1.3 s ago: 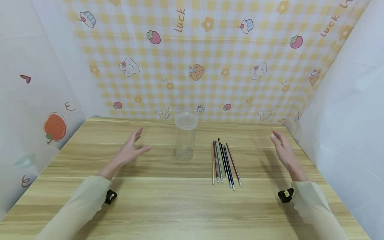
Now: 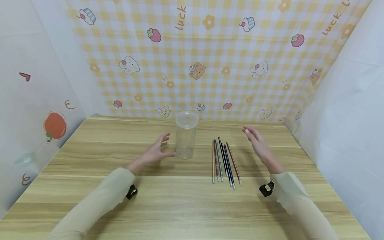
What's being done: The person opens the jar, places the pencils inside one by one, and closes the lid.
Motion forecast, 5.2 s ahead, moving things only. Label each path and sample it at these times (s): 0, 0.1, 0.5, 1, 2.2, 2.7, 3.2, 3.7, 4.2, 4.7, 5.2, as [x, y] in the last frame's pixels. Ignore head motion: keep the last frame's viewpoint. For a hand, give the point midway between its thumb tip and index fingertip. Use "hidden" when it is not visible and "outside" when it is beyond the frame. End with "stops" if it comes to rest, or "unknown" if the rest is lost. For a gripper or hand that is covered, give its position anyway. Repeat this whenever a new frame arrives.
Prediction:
left hand: [169, 143] [170, 143] [174, 145] [179, 143] [183, 140] stops
right hand: [245, 129] [242, 129] [228, 128] [208, 121] [181, 117] [181, 119] [181, 117] [180, 117] [182, 115] [178, 117] [176, 116]

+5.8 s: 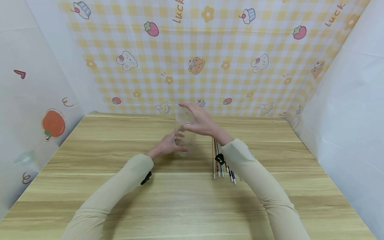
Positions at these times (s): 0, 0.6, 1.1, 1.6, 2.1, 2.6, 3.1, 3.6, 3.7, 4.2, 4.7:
clear plastic jar lid: [186, 115] [186, 114] [187, 113] [193, 109] [203, 106] [211, 110] [216, 118] [231, 122] [234, 122] [248, 130] [254, 139]
right hand: [176, 114] [180, 115] [180, 113] [187, 105] [199, 102] [208, 107] [215, 116] [229, 120] [233, 120] [248, 127] [253, 135]

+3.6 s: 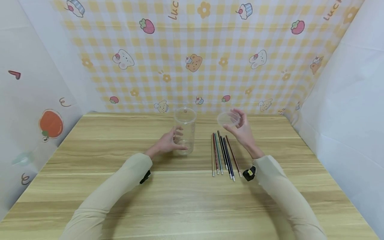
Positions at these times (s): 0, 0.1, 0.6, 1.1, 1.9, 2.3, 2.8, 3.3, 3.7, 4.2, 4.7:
clear plastic jar lid: [229, 119] [232, 119] [246, 127] [253, 137] [253, 142] stops
right hand: [228, 118] [231, 118] [246, 124] [252, 133] [253, 141] [254, 141] [250, 132] [237, 134] [231, 136] [227, 138] [225, 140]

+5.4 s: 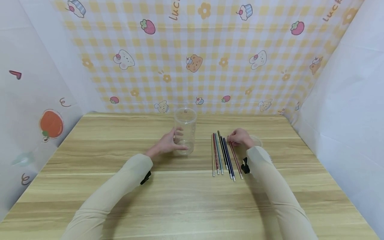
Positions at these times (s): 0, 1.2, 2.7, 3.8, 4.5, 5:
red striped pencil: [236, 158] [233, 125] [206, 104] [189, 131] [184, 132] [184, 132]
right hand: [227, 140] [235, 102] [221, 88] [190, 107] [208, 102] [218, 118]

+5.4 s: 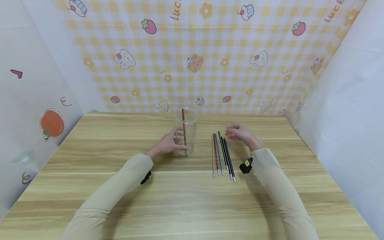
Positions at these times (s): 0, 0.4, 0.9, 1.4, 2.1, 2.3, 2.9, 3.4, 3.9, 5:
dark blue striped pencil: [230, 160] [230, 160] [230, 160] [230, 160] [236, 162] [236, 162] [236, 162] [237, 159] [233, 148] [219, 116]
right hand: [225, 130] [228, 136] [226, 140] [226, 141] [227, 145] [227, 144] [226, 144] [228, 137] [232, 121] [231, 88]

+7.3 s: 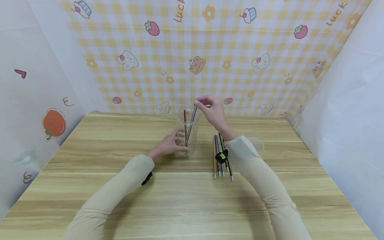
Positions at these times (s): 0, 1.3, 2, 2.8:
dark blue striped pencil: [191, 126] [185, 133] stops
right hand: [193, 101] [197, 100] [212, 114] [223, 133]

